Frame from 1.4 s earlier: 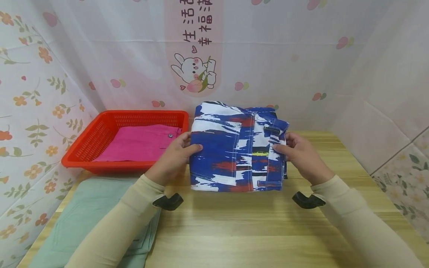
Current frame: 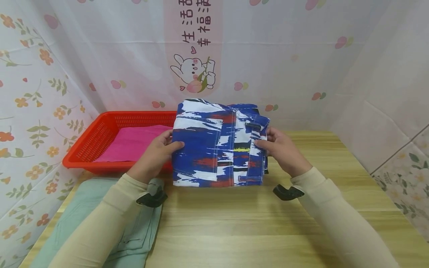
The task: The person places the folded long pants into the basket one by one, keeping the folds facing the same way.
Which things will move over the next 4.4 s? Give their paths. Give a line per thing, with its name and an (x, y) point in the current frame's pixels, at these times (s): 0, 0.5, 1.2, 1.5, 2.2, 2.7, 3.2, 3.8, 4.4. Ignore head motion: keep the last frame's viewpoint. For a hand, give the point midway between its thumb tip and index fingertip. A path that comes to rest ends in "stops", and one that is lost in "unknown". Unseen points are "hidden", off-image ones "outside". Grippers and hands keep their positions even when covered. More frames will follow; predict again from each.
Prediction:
blue, white and red patterned folded pants: (220, 144) (212, 141) (199, 136) (195, 136) (180, 130) (169, 127) (161, 125) (154, 125) (143, 128)
left hand: (185, 136) (177, 133) (163, 129) (159, 127) (144, 122) (134, 118) (127, 116) (123, 117) (110, 120)
right hand: (259, 136) (251, 134) (237, 127) (232, 126) (219, 123) (208, 120) (199, 120) (192, 119) (182, 120)

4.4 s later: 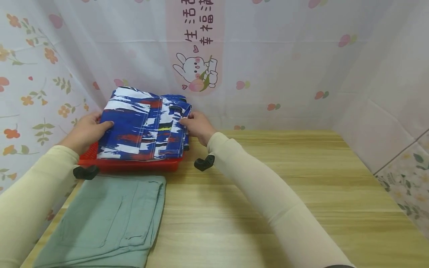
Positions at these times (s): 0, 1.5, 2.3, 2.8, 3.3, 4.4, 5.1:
blue, white and red patterned folded pants: (144, 126) (141, 137) (145, 138) (146, 138) hidden (142, 135) (142, 135)
left hand: (113, 117) (113, 131) (128, 148) (131, 155) unknown
right hand: (183, 119) (173, 124) (186, 134) stops

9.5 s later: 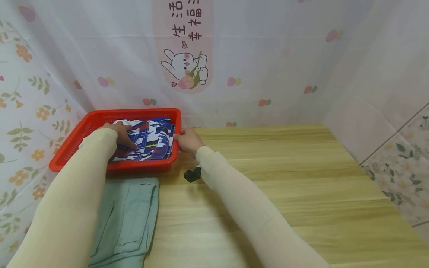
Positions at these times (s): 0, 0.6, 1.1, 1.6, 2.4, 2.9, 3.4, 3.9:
left hand: (136, 137) (133, 137) (122, 160) unknown
right hand: (177, 136) (175, 136) (177, 136) (176, 136) (176, 136) (180, 138) (185, 155) (165, 179)

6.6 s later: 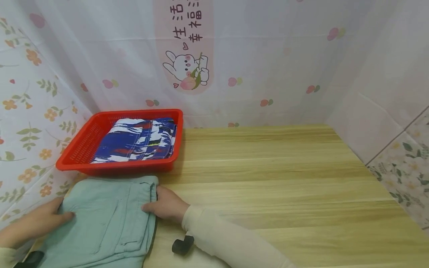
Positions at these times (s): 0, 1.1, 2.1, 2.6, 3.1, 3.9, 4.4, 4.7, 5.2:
light green folded pants: (102, 222) (99, 219) (95, 216) (93, 217) (90, 212) (98, 198) (100, 183) (100, 177) (102, 164)
left hand: (73, 206) (67, 198) (58, 200) (53, 202) (44, 201) (53, 191) (53, 178) (51, 173) (54, 158)
right hand: (144, 202) (144, 195) (144, 190) (141, 191) (137, 186) (143, 172) (146, 159) (147, 153) (151, 143)

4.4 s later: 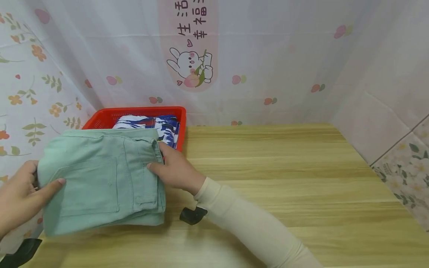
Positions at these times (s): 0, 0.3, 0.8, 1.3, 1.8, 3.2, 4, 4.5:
light green folded pants: (103, 179) (104, 173) (105, 161) (112, 148) (117, 132) (127, 122) (133, 128) (135, 132)
left hand: (57, 173) (56, 169) (59, 154) (66, 142) (70, 123) (87, 111) (103, 116) unknown
right hand: (149, 156) (151, 151) (154, 140) (160, 128) (164, 113) (169, 106) (174, 117) (181, 121)

